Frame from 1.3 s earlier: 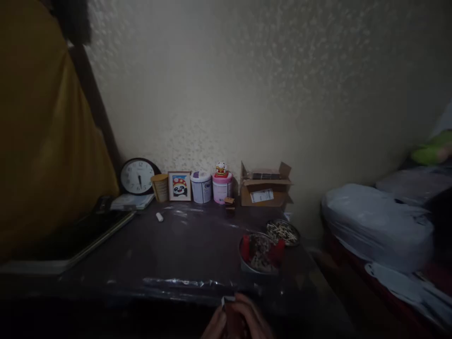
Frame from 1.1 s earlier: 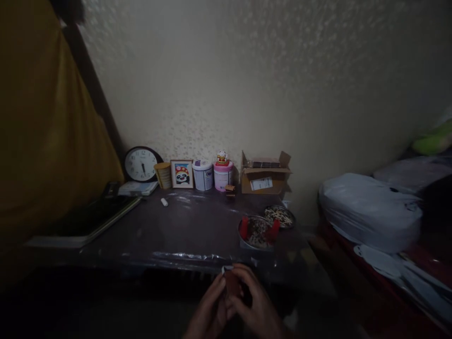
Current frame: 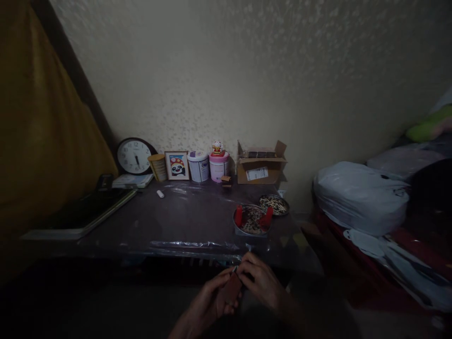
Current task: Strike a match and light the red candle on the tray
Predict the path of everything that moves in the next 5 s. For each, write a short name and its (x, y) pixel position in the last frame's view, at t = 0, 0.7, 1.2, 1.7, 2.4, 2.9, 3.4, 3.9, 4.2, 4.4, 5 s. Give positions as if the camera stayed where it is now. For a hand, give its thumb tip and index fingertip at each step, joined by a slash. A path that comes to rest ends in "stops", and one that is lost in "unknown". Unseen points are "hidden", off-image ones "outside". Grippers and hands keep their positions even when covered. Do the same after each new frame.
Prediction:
reddish-brown matchbox: (232, 286) (231, 279) (225, 269) (223, 265) (227, 257) (227, 257) (227, 257) (226, 256) (224, 253) stops
wooden matchstick: hidden (246, 252) (233, 268) (232, 269) (233, 254) (232, 251) (231, 253) (232, 252) (233, 248) (229, 250) (241, 241)
left hand: (229, 276)/(238, 271) (225, 272)/(231, 255) (218, 264)/(222, 252) (216, 262)/(221, 256) (224, 264)/(227, 251) (222, 260)/(223, 255) (220, 260)/(221, 252) (221, 260)/(221, 251) (218, 256)/(219, 251) stops
right hand: (241, 274)/(237, 279) (246, 259)/(244, 262) (235, 273)/(237, 279) (234, 270)/(236, 277) (237, 258)/(238, 259) (238, 254)/(236, 253) (237, 255)/(234, 254) (237, 256)/(234, 254) (239, 254)/(235, 254) (237, 254)/(232, 254) (246, 243)/(244, 245)

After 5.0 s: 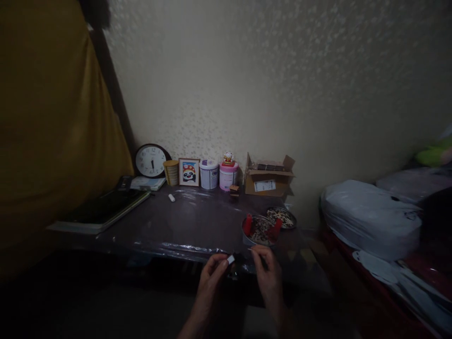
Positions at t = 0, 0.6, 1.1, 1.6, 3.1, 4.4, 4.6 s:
wooden matchstick: (251, 250) (240, 260) (258, 243) (262, 239) (258, 216) (254, 217) (254, 217)
right hand: (255, 252)/(254, 254) (248, 265)/(241, 262) (267, 247)/(263, 248) (270, 243)/(266, 244) (265, 220)/(264, 220) (259, 219)/(259, 220) (259, 219)/(259, 220)

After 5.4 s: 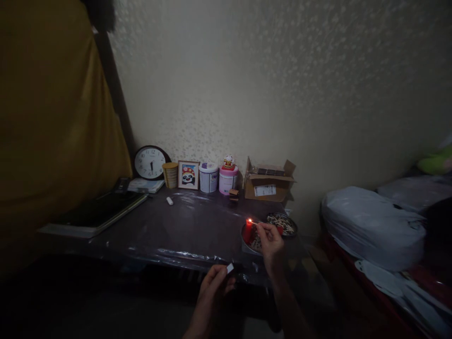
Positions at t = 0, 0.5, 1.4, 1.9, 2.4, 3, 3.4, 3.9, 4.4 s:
reddish-brown matchbox: (231, 269) (231, 269) (233, 272) (234, 275) (235, 277) (235, 282) (233, 283) (232, 288) (233, 290)
wooden matchstick: (254, 223) (255, 222) (292, 230) (280, 215) hidden hidden hidden hidden hidden
right hand: (259, 226)/(258, 226) (260, 226)/(261, 227) (295, 232)/(295, 234) (280, 216)/(280, 216) (286, 252)/(282, 262) (238, 288)/(239, 283) (237, 290)/(236, 282) (236, 295)/(234, 281) (237, 293)/(233, 279)

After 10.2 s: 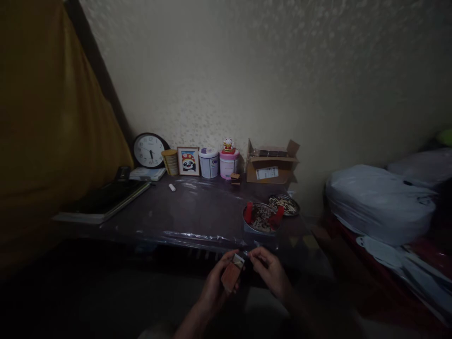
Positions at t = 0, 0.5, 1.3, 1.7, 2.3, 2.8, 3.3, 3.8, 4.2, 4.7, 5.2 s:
reddish-brown matchbox: (232, 273) (227, 270) (239, 257) stops
left hand: (231, 260)/(238, 252) (225, 254)/(231, 261) (235, 255)/(237, 248) (233, 253)/(236, 248) (233, 255)/(234, 248) (233, 254)/(234, 246) (233, 253)/(234, 249) (234, 256)/(235, 251) stops
right hand: (251, 256)/(250, 260) (244, 259)/(248, 264) (242, 257)/(244, 263) (254, 246)/(256, 246) (251, 256)/(246, 252) stops

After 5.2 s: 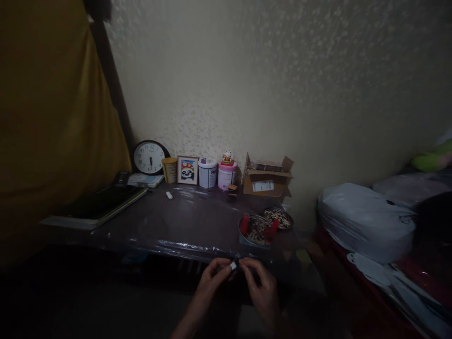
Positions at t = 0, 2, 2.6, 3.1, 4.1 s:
reddish-brown matchbox: (234, 266) (227, 259) (228, 258) (227, 258) (233, 260)
wooden matchstick: (239, 264) (261, 244) (259, 244) (258, 244) (259, 231)
left hand: (230, 267)/(231, 265) (223, 259)/(225, 259) (223, 258)/(223, 263) (223, 259)/(225, 263) (228, 261)/(229, 264)
right hand: (246, 267)/(242, 266) (268, 246)/(264, 250) (265, 247)/(262, 249) (265, 246)/(263, 249) (265, 237)/(266, 236)

